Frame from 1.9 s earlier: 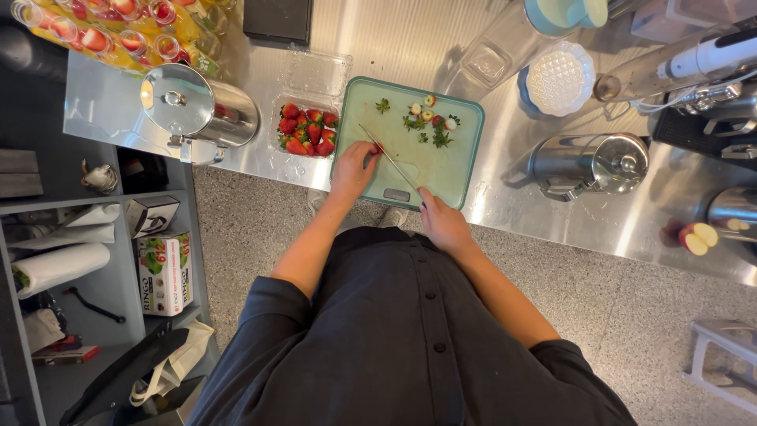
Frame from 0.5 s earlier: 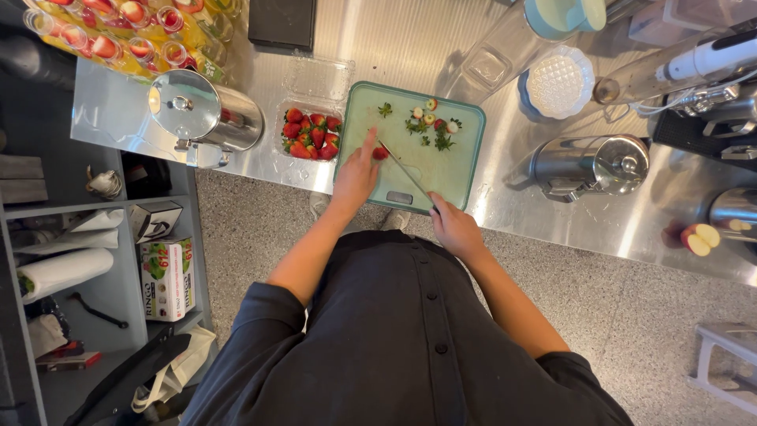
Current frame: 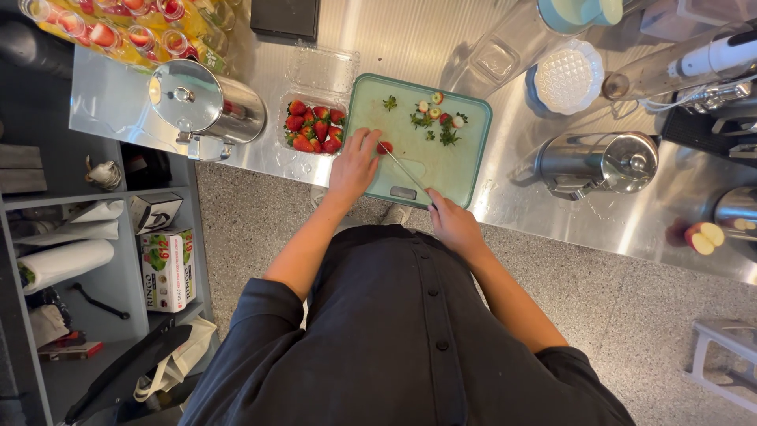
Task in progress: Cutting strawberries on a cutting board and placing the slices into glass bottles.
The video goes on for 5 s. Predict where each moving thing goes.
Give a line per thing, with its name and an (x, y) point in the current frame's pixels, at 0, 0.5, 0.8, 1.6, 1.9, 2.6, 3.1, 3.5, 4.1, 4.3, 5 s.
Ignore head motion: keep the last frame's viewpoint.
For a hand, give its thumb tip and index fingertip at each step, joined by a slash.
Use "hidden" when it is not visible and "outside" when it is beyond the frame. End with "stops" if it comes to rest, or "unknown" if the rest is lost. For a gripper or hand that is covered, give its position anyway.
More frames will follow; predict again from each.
black-handled kitchen knife: (408, 174) (409, 175) (411, 178) (415, 183) (419, 180) (471, 175) (438, 162) (455, 166) stops
red strawberry: (384, 147) (386, 147) (386, 149) (389, 152) (387, 149) (386, 146) (394, 182) (342, 197) (259, 138) (260, 108) (206, 25)
strawberry slice: hidden hidden hidden hidden hidden hidden hidden hidden (166, 160) (107, 131) outside
left hand: (376, 161)/(380, 134) (379, 148)/(384, 145) (381, 145)/(384, 146) (388, 151)/(391, 151) (383, 151)/(384, 154) (378, 153)/(383, 153) (401, 194)/(399, 173) (342, 209)/(348, 191) (160, 164)/(160, 147) (115, 142)/(105, 119) outside
right hand: (431, 209)/(428, 191) (431, 207)/(428, 190) (435, 212)/(432, 197) (436, 212)/(436, 189) (443, 213)/(442, 189) (491, 218)/(494, 201) (453, 195)/(453, 186) (344, 200)/(339, 176) (257, 145)/(256, 124) (259, 110)/(257, 86) (201, 31)/(208, 8)

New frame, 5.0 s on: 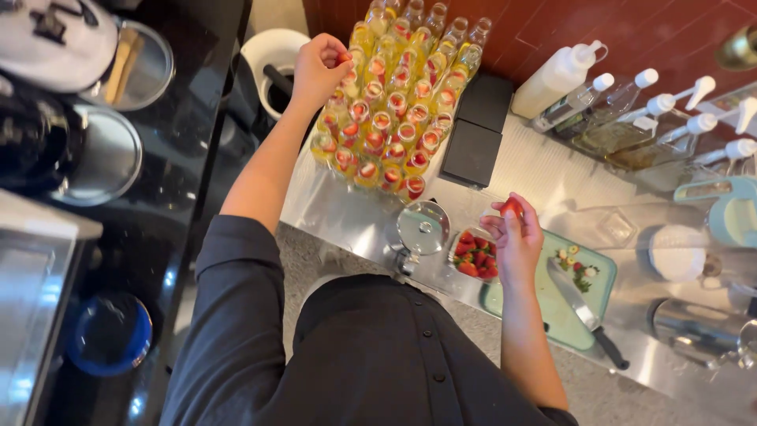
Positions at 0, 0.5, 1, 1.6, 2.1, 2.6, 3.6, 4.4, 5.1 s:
red strawberry: (511, 208) (478, 214) (480, 211) (445, 153) (428, 113) (484, 68) hidden hidden hidden
strawberry slice: (344, 57) (358, 41) (363, 46) hidden hidden hidden hidden hidden hidden
strawberry slice: hidden hidden hidden hidden (423, 111) (436, 43) hidden hidden hidden
left hand: (349, 66)/(343, 57) (365, 51)/(361, 47) (370, 53)/(363, 51) (436, 140)/(446, 138) (426, 122)/(433, 106) (434, 46)/(436, 40) (441, 38)/(439, 33) (463, 217)/(467, 209) (495, 293)/(493, 279)
right hand: (510, 213)/(513, 195) (474, 218)/(483, 203) (476, 213)/(484, 200) (441, 159)/(456, 148) (429, 123)/(431, 104) (480, 67)/(490, 60) (481, 64)/(480, 62) (596, 292)/(603, 286) (594, 390)/(593, 383)

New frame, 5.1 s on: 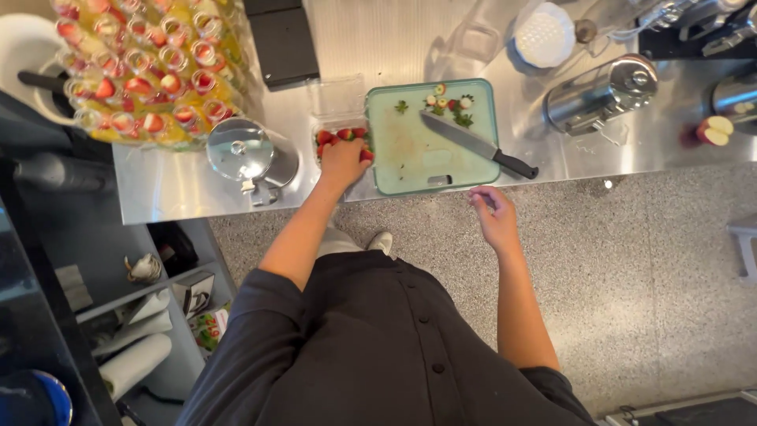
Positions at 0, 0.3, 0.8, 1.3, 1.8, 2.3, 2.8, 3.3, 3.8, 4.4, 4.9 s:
red strawberry: hidden (359, 143) (405, 139) (467, 145) (553, 166) (569, 174) (570, 183) (569, 184) (558, 191) (499, 94) (440, 117)
left hand: (367, 162)/(360, 151) (364, 155)/(360, 141) (397, 152)/(410, 133) (461, 157)/(471, 140) (543, 182)/(548, 163) (561, 188)/(567, 170) (567, 198)/(571, 179) (559, 188)/(562, 181) (553, 183)/(547, 190) (499, 106)/(498, 87) (435, 118)/(440, 111)
right hand: (474, 198)/(471, 192) (468, 183)/(464, 177) (398, 148)/(400, 130) (474, 153)/(476, 144) (567, 176)/(569, 165) (579, 188)/(582, 181) (572, 195)/(576, 185) (583, 200)/(580, 196) (573, 203)/(576, 199) (529, 172)/(537, 168) (520, 162)/(526, 140)

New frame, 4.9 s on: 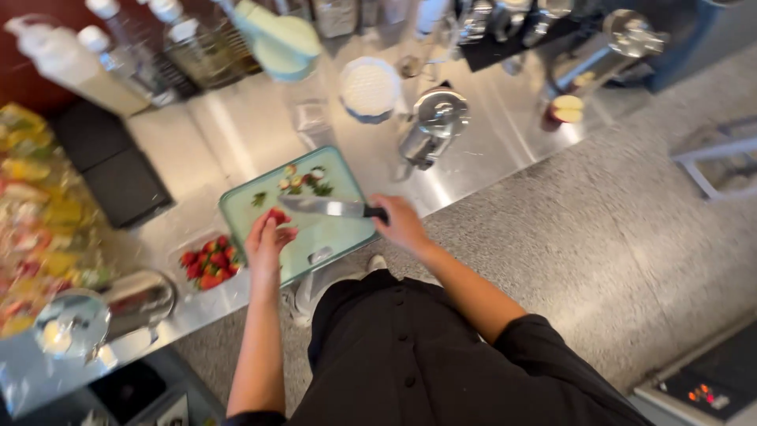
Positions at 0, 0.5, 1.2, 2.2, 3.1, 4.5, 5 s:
black-handled kitchen knife: (343, 208) (342, 218) (305, 225) (293, 232) (319, 229) (300, 232) (287, 233)
left hand: (269, 220)/(275, 211) (283, 224)/(273, 207) (291, 231)/(283, 225) (287, 231)/(280, 222) (288, 231)/(283, 220) (287, 233)/(283, 223) (282, 230)/(276, 224)
right hand: (373, 220)/(370, 199) (374, 236)/(372, 225) (343, 249)/(339, 235) (338, 257)/(334, 242) (364, 251)/(360, 229) (341, 259)/(338, 245) (334, 260)/(330, 245)

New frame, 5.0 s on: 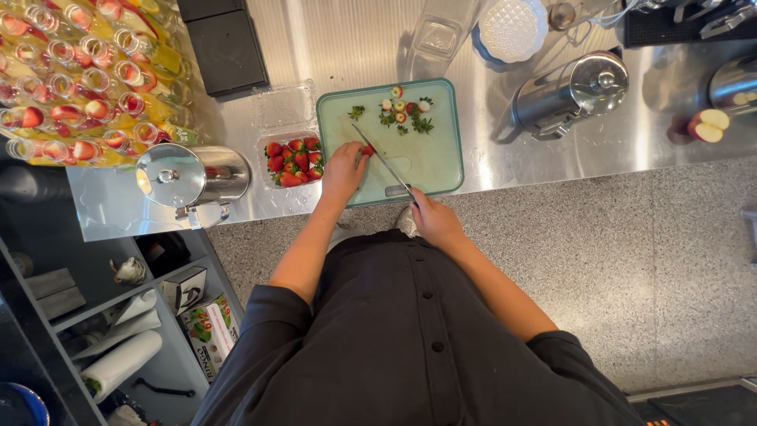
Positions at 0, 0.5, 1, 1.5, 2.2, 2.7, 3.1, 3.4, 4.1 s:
black-handled kitchen knife: (389, 167) (390, 172) (389, 177) (387, 170) (390, 178) (391, 179) (390, 179) (394, 180) (445, 176)
left hand: (366, 159)/(363, 151) (366, 157)/(361, 153) (363, 157)/(368, 144) (365, 164)/(363, 127) (360, 158)/(368, 151) (360, 154)/(367, 152) (361, 157)/(364, 153) (361, 160)/(364, 154) (365, 150)/(371, 140)
right hand: (413, 208)/(412, 192) (413, 210)/(412, 193) (414, 212)/(410, 192) (411, 211)/(408, 190) (409, 211)/(406, 193) (413, 216)/(410, 201) (411, 209)/(406, 191) (419, 214)/(411, 193) (470, 216)/(474, 202)

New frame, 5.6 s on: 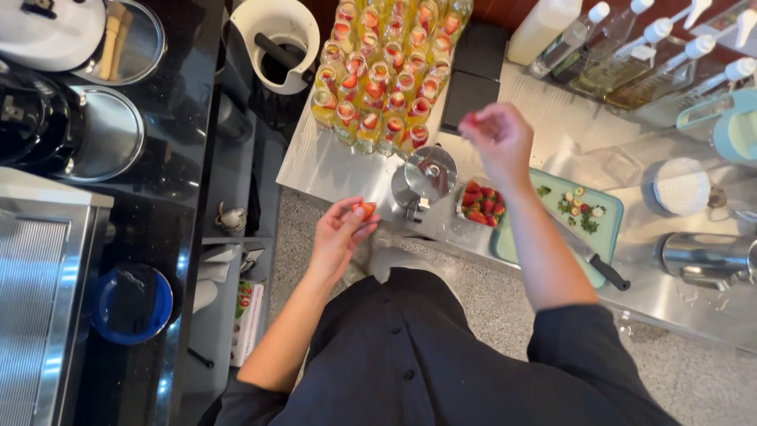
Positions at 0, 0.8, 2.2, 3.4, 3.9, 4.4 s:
red strawberry: (471, 122) (414, 3) outside hidden hidden hidden
strawberry slice: (365, 209) (321, 146) (312, 71) outside hidden hidden
left hand: (360, 210)/(360, 198) (316, 147)/(317, 139) (309, 72)/(311, 63) outside (300, 14)/(303, 13) (308, 97)/(314, 93)
right hand: (459, 124)/(478, 114) outside/(414, 1) outside (443, 44)/(450, 33) (527, 102)/(540, 94) (610, 219)/(628, 214)

